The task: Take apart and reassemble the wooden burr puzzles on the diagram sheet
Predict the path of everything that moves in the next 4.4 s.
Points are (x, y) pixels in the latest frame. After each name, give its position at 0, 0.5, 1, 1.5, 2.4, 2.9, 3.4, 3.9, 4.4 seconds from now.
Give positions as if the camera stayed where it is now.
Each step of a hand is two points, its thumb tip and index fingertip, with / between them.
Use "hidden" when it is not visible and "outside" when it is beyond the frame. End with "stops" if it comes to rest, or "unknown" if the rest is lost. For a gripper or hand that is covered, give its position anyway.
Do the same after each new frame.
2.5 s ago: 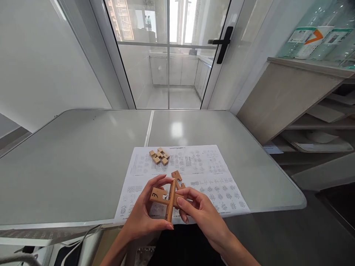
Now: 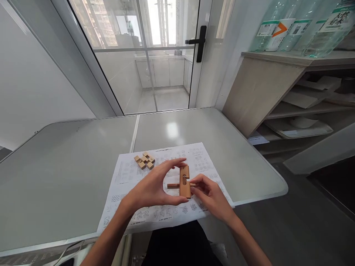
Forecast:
brown wooden cross burr puzzle: (179, 185) (182, 185) (182, 185) (183, 181) (206, 147) (211, 145) (206, 146) stops
flat notched wooden puzzle piece: (185, 182) (184, 187) (181, 188) (182, 184) hidden hidden hidden hidden hidden
left hand: (187, 201)/(188, 160) (184, 205)/(190, 169) (181, 203)/(186, 169) (166, 185)/(166, 172) (155, 186)/(156, 190) stops
right hand: (190, 186)/(190, 187) (189, 187)/(189, 188) (189, 187)/(192, 187) (190, 183)/(193, 185) (208, 144)/(214, 145) (214, 144)/(219, 142) (201, 149)/(206, 146) (155, 160)/(155, 159) (150, 171)/(145, 156)

